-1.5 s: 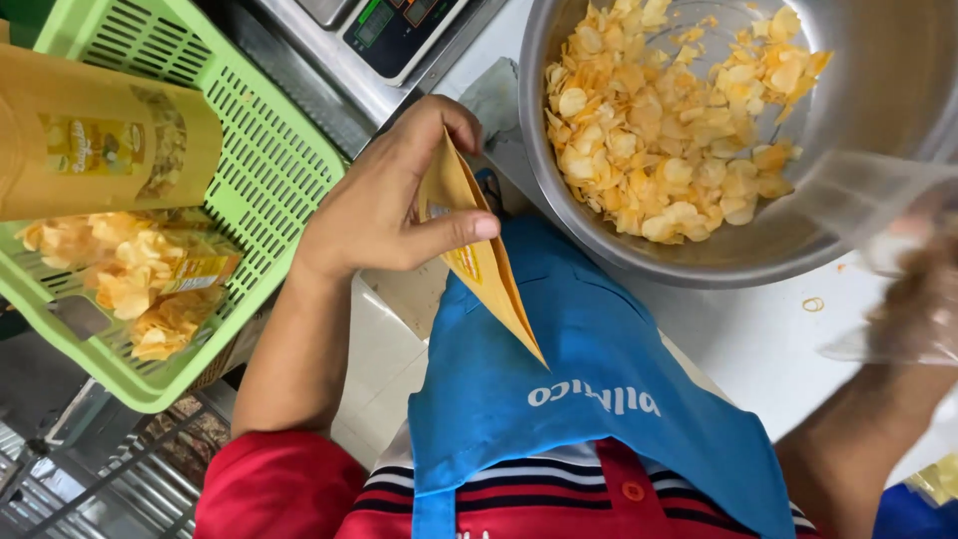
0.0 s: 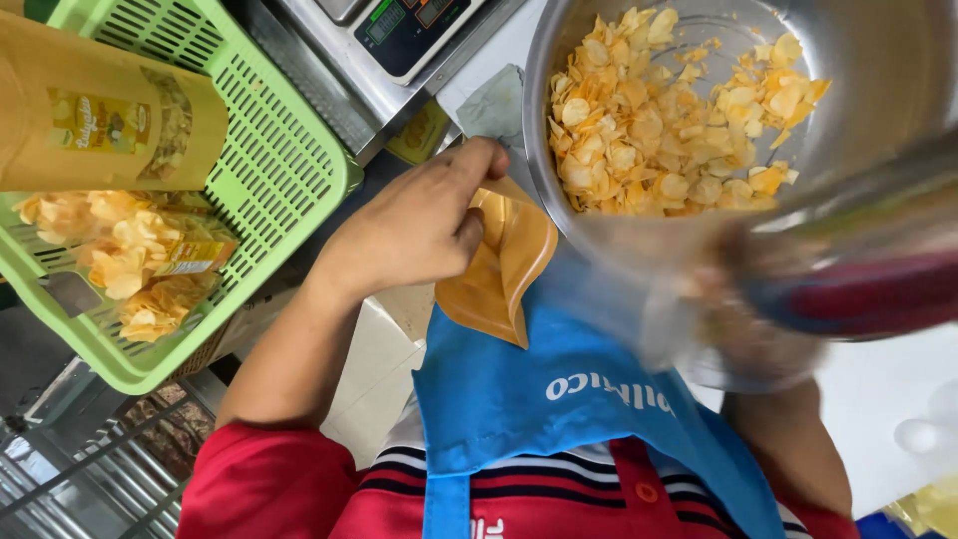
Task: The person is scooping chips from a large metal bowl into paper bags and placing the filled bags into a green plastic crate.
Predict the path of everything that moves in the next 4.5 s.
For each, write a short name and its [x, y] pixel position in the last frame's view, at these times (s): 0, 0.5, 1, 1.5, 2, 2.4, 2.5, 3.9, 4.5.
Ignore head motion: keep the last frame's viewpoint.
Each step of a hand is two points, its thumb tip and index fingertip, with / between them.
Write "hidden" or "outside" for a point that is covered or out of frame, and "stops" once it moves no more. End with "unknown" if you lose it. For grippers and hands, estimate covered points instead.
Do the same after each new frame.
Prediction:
yellow paper pouch: [497, 266] [465, 287] [488, 144] outside outside outside outside outside outside
clear plastic cup funnel: [621, 307] [514, 275] [548, 153] outside outside outside outside outside outside
metal scoop: [853, 255] [514, 215] [769, 114] [817, 170] [660, 192] [685, 177] [755, 161] [814, 141] [634, 191]
left hand: [461, 222]/[500, 178] [443, 205]/[483, 176] [452, 108]/[453, 97] outside outside outside outside outside outside
right hand: [805, 262]/[760, 255] [568, 242]/[584, 208] [735, 193]/[769, 175] [859, 203]/[869, 169] [675, 212]/[675, 187] [732, 195]/[732, 180] [800, 185]/[784, 171] [833, 163]/[848, 173] [655, 199]/[658, 181]

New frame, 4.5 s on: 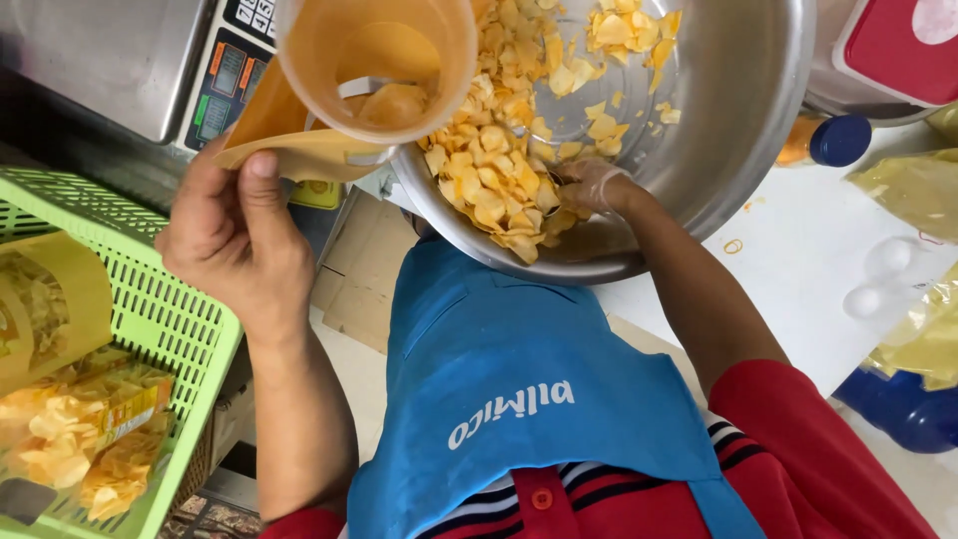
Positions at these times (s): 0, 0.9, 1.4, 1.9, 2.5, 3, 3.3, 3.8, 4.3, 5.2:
yellow paper pouch: [322, 127] [484, 104] [511, 106] [353, 146] [297, 138] [316, 126] [313, 126] [316, 118] [334, 133] [401, 144]
clear plastic cup funnel: [379, 63] [587, 47] [595, 50] [413, 64] [317, 99] [346, 100] [342, 105] [346, 94] [365, 97] [459, 67]
metal scoop: [539, 187] [776, 14] [709, 26] [711, 45] [459, 57] outside [523, 85] [578, 134] [544, 121] [726, 56]
left hand: [260, 159]/[235, 133] [426, 124]/[441, 94] [467, 113]/[485, 94] [281, 183]/[264, 163] [223, 217]/[205, 202] [231, 203]/[204, 185] [230, 198]/[208, 182] [233, 190]/[214, 171] [247, 196]/[234, 177] [318, 153]/[314, 131]
right hand: [560, 192]/[558, 168] [896, 4]/outside [865, 29]/outside [748, 61]/[760, 67] [538, 63]/[491, 30] outside [568, 81]/[565, 70] [631, 134]/[623, 129] [572, 117]/[561, 101] [813, 87]/[796, 20]

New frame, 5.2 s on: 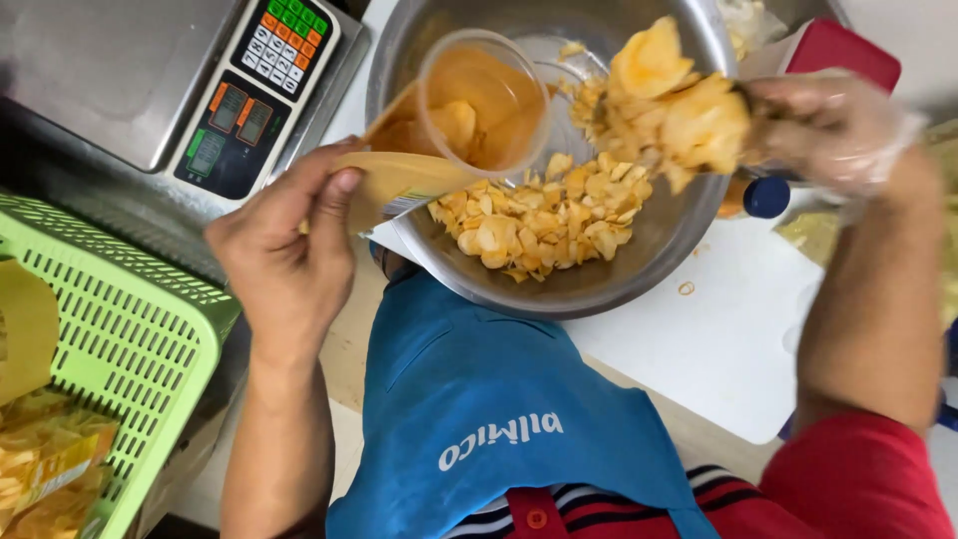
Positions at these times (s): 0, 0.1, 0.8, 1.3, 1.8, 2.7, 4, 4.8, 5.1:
yellow paper pouch: [427, 165] [445, 159] [449, 173] [300, 156] [331, 141] [381, 146] [428, 170] [340, 168] [358, 168]
clear plastic cup funnel: [482, 103] [510, 110] [519, 116] [330, 132] [355, 112] [416, 117] [488, 123] [371, 134] [395, 127]
metal scoop: [681, 117] [726, 86] [650, 46] [640, 192] [590, 165] [600, 171] [698, 12] [507, 234] [517, 238]
left hand: [352, 169]/[350, 149] [382, 172]/[384, 147] [380, 179]/[383, 158] [237, 206]/[220, 196] [264, 188]/[246, 171] [287, 182]/[278, 162] [356, 174]/[358, 154] [251, 201]/[244, 188] [274, 193]/[264, 174]
right hand: [750, 143]/[733, 91] [801, 115]/[771, 59] [783, 61]/[763, 41] [671, 200]/[678, 201] [615, 166]/[620, 167] [644, 193]/[617, 180] [793, 40]/outside [530, 241]/[523, 223] [549, 241]/[539, 224]

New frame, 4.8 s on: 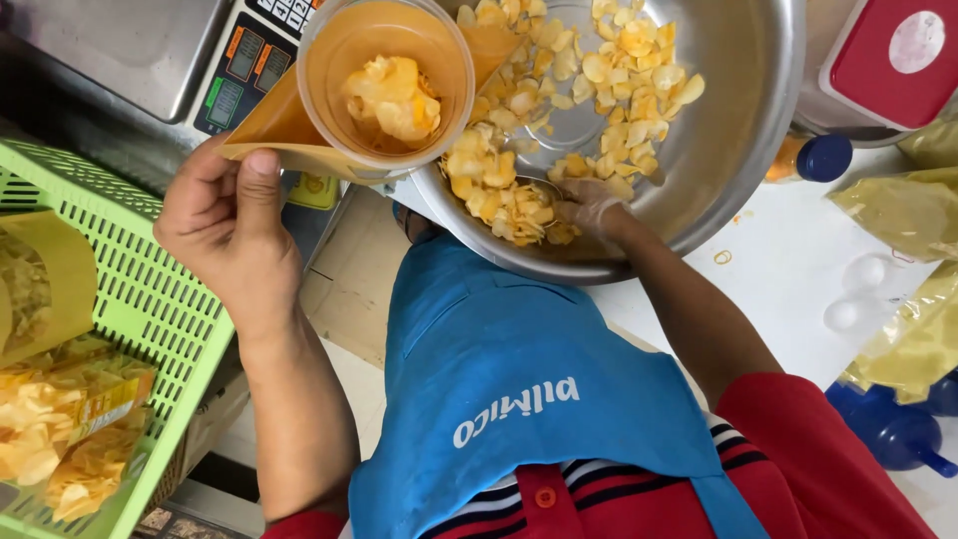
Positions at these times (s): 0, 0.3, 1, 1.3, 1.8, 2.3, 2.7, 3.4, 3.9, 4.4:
yellow paper pouch: [352, 117] [370, 116] [453, 107] [440, 105] [388, 115] [396, 113] [421, 125] outside outside outside
clear plastic cup funnel: [385, 79] [410, 70] [508, 32] [489, 53] [434, 51] [679, 9] outside [628, 85] [696, 155] [795, 271]
metal scoop: [531, 198] [542, 202] outside outside outside outside outside [757, 54] [768, 174] hidden
left hand: [259, 151]/[252, 137] [282, 143]/[272, 123] [376, 120]/[374, 91] [350, 120]/[356, 92] [292, 112]/[307, 92] [249, 106]/[262, 87] [304, 123]/[320, 89] outside outside outside
right hand: [555, 206]/[548, 187] [575, 206]/[565, 187] outside outside [453, 4]/outside outside [596, 1]/outside [675, 105]/[688, 102] [726, 180]/[744, 192] [763, 342]/[800, 319]

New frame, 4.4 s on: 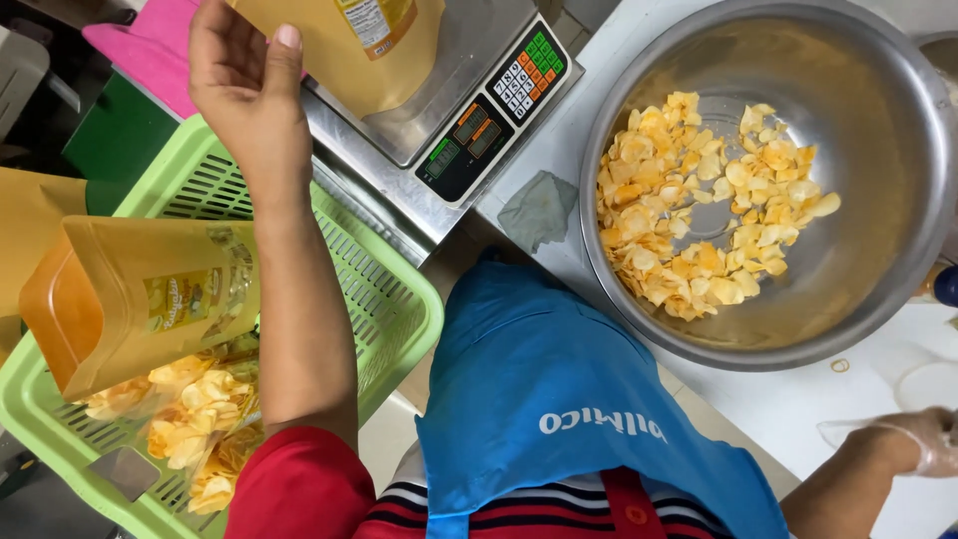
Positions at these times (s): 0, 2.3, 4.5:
yellow paper pouch: [359, 42] [363, 77] hidden
clear plastic cup funnel: [925, 389] hidden [791, 379]
metal scoop: hidden [746, 210] [761, 240]
left hand: [285, 24]/outside [233, 101]/[245, 146] unknown
right hand: [891, 458]/[930, 441] [753, 254]/[767, 256] [780, 268]/[800, 250]

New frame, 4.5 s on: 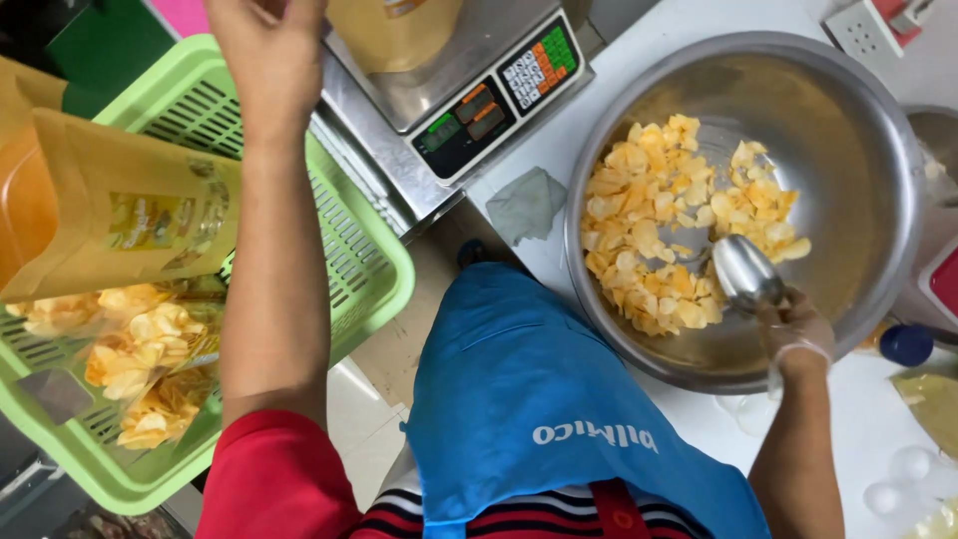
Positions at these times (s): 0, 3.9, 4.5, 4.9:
metal scoop: [745, 271] [762, 238] [663, 220] [620, 235]
right hand: [758, 301]/[780, 286] [782, 281]/[778, 274] [687, 256]/[682, 254] [637, 279]/[639, 264]

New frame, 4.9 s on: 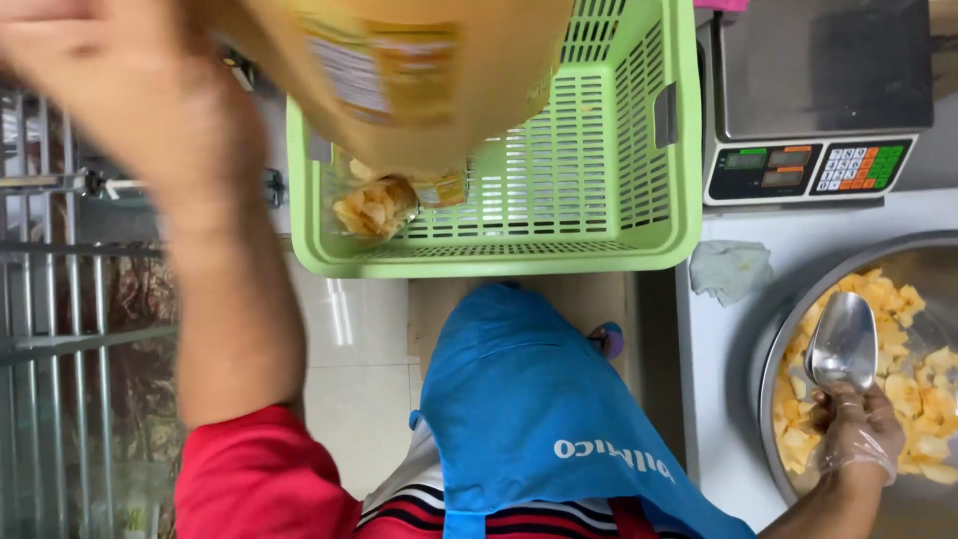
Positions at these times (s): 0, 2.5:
metal scoop: [843, 341] outside
right hand: [834, 387]/[844, 376] outside

